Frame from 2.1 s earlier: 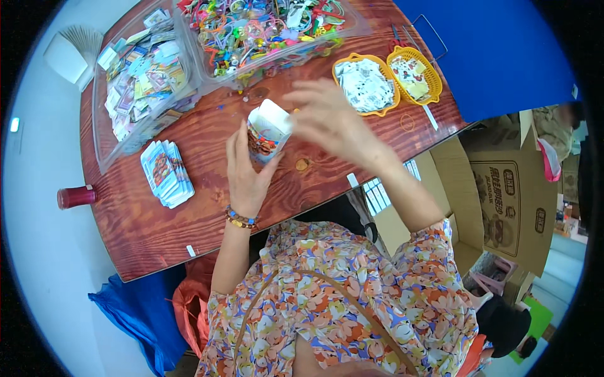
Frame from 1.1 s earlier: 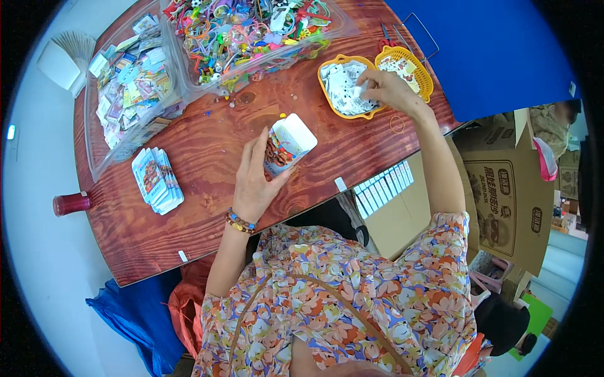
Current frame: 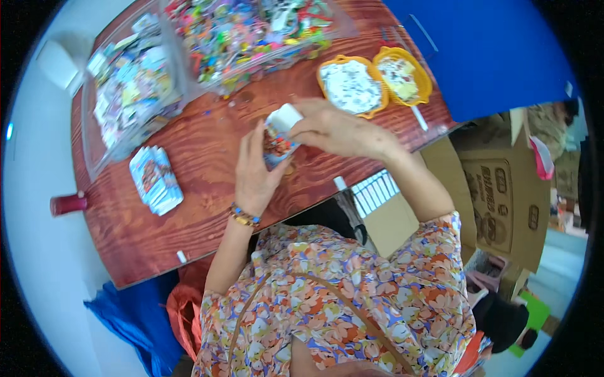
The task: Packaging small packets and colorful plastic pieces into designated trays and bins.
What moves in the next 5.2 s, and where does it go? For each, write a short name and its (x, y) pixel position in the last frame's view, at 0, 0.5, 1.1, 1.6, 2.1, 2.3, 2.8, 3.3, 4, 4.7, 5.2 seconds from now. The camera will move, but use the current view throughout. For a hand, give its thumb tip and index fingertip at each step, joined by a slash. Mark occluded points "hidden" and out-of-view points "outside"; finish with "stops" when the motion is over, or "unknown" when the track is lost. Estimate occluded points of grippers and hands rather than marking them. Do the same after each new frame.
blue cartoon-printed box: (279, 138) (277, 144) (272, 146) (240, 146) (234, 151) (244, 162) (246, 183) (250, 196) (253, 203) (262, 201) (282, 194)
small pale yellow sticker: hidden (397, 77) (273, 131) hidden hidden hidden hidden hidden hidden hidden hidden
left hand: (288, 157)/(262, 121) (282, 164)/(255, 128) (281, 165)/(250, 131) (261, 160)/(217, 139) (258, 165)/(213, 150) (247, 172)/(220, 157) (239, 185)/(229, 169) (238, 191)/(225, 178) (247, 196)/(227, 178) (249, 193)/(245, 177) (265, 188)/(264, 174)
right hand: (302, 141)/(295, 134) (395, 76)/(400, 74) (279, 125)/(276, 119) (260, 156)/(252, 136) (251, 157)/(243, 143) (258, 157)/(248, 147) (256, 166)/(243, 161) (251, 171)/(242, 169) (261, 182)/(248, 175) (272, 187)/(259, 176) (298, 189)/(286, 170)

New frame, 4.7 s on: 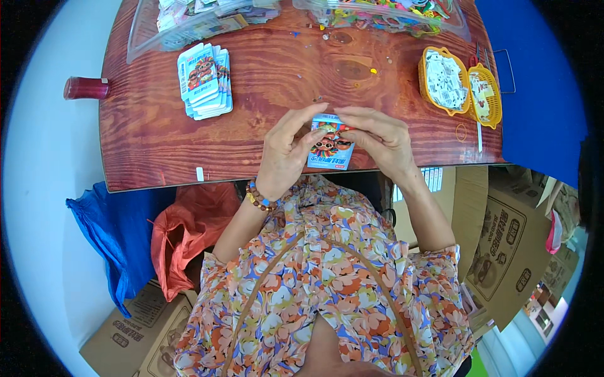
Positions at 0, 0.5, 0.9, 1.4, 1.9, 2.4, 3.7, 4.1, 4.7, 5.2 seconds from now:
blue cartoon-printed box: (330, 143) (353, 146) (442, 197) hidden hidden hidden hidden hidden hidden hidden
blue cartoon-printed box: (199, 71) (199, 71) (199, 71) (199, 71) (189, 71) (204, 84) (284, 113) (285, 121) (293, 136) (295, 136)
left hand: (320, 130)/(321, 112) (337, 132)/(342, 118) (375, 167)/(384, 139) (237, 117)/(227, 96) (190, 81)/(162, 81) (211, 101)/(180, 91) (277, 116)/(258, 87) (283, 125)/(271, 92) (289, 133)/(271, 97) (291, 132)/(271, 92)
right hand: (347, 135)/(340, 117) (371, 147)/(368, 123) (453, 194)/(453, 189) (430, 170)/(431, 169) (465, 174)/(468, 170) (470, 115)/(474, 100) (305, 92)/(296, 85) (304, 95)/(296, 90) (308, 95)/(299, 91) (316, 108)/(301, 93)

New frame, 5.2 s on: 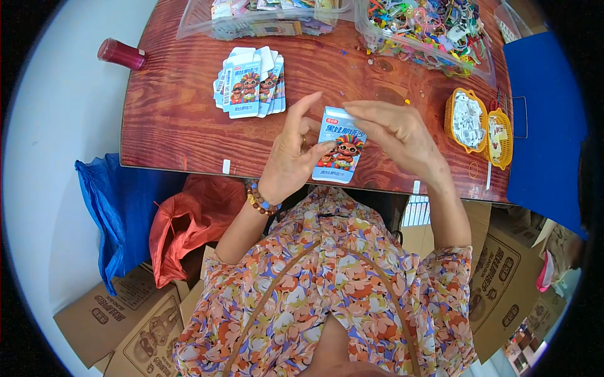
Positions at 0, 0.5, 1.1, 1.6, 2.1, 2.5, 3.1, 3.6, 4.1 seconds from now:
blue cartoon-printed box: (339, 147) (342, 153) (347, 157) (337, 158) (272, 106) (267, 108) (293, 115) (294, 98) (335, 105)
yellow card packet: hidden hidden hidden hidden outside (327, 1) outside (309, 41) (340, 95)
left hand: (330, 143)/(318, 102) (338, 147)/(336, 109) (339, 154)/(344, 120) (331, 154)/(336, 126) (305, 123)/(247, 73) (293, 131)/(254, 97) (312, 140)/(282, 99) (309, 118)/(274, 83) (334, 125)/(311, 80)
right hand: (359, 126)/(348, 110) (365, 138)/(358, 115) (366, 140)/(360, 119) (356, 142)/(350, 123) (291, 104)/(284, 105) outside outside (335, 33)/(332, 18) (370, 102)/(367, 83)

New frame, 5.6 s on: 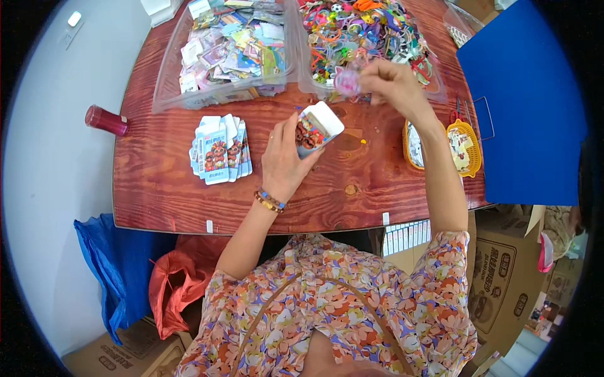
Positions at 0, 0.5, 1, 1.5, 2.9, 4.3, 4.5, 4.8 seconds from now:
blue cartoon-printed box: (316, 130) (318, 139) (313, 142) (315, 136) (367, 164) (387, 165) (384, 162) (389, 161)
left hand: (317, 151)/(295, 114) (320, 159)/(298, 122) (317, 162)/(294, 127) (318, 157)/(296, 121) (365, 184)/(357, 144) (378, 183)/(377, 144) (376, 181)/(372, 142) (379, 179)/(379, 140)
right hand: (360, 79)/(359, 83) (348, 84)/(350, 86) (355, 71)/(358, 72) (357, 68)/(363, 77) (416, 139)/(420, 135) (418, 129)/(420, 128) (422, 133)/(422, 133) (431, 138)/(428, 141)

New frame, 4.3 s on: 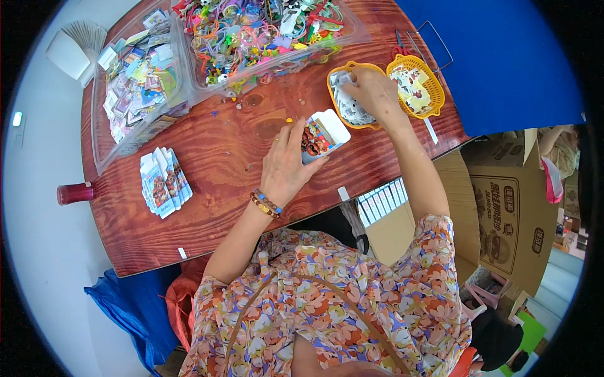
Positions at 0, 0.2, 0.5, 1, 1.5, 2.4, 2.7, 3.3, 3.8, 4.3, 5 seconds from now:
blue cartoon-printed box: (323, 136) (318, 133) (323, 131) (318, 138) (308, 140) (275, 141) (267, 145) (249, 144) (254, 171) (258, 189) (260, 196)
small pale yellow sticker: hidden hidden hidden hidden (408, 82) (272, 128) hidden hidden hidden hidden hidden
left hand: (320, 158)/(302, 118) (318, 157)/(297, 117) (321, 154)/(302, 113) (317, 160)/(298, 118) (310, 161)/(289, 121) (289, 159)/(255, 126) (284, 166)/(248, 130) (269, 158)/(226, 136) (244, 179)/(226, 160) (253, 192)/(239, 171) (258, 199)/(237, 173)
right hand: (352, 82)/(356, 79) (358, 83)/(359, 83) (365, 87)/(364, 91) (389, 75)/(388, 72) (410, 78)/(412, 80) (281, 133)/(280, 127) (286, 146)/(274, 136) (265, 153)/(256, 140) (271, 159)/(264, 151) (263, 167)/(260, 166) (268, 176)/(256, 170)

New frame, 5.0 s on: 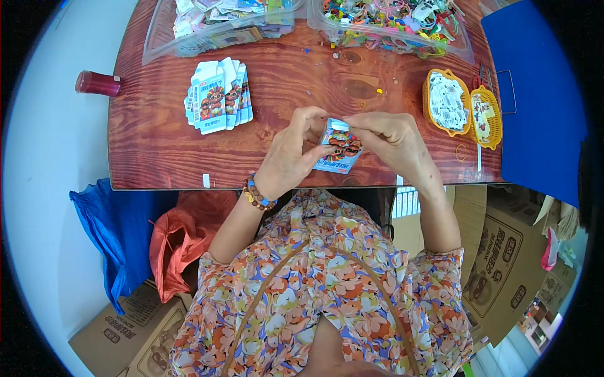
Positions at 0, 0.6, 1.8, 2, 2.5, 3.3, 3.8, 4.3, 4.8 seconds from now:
blue cartoon-printed box: (339, 147) (338, 152) (376, 170) (383, 179) (450, 202) hidden hidden hidden hidden
blue cartoon-printed box: (210, 100) (210, 100) (210, 100) (210, 100) (210, 100) (209, 96) (207, 107) (279, 125) (290, 116)
left hand: (331, 149)/(323, 115) (331, 152)/(325, 116) (367, 168)/(376, 147) (375, 175)/(384, 154) (350, 170)/(361, 149) (228, 99)/(188, 84) (236, 120)/(179, 97) (287, 148)/(246, 102) (299, 134)/(271, 107)
right hand: (357, 131)/(347, 120) (356, 141)/(349, 125) (387, 176)/(392, 146) (392, 182)/(397, 159) (451, 204)/(455, 206) (486, 192)/(493, 186) (329, 115)/(319, 97) (282, 108)/(273, 98) (304, 121)/(301, 98)

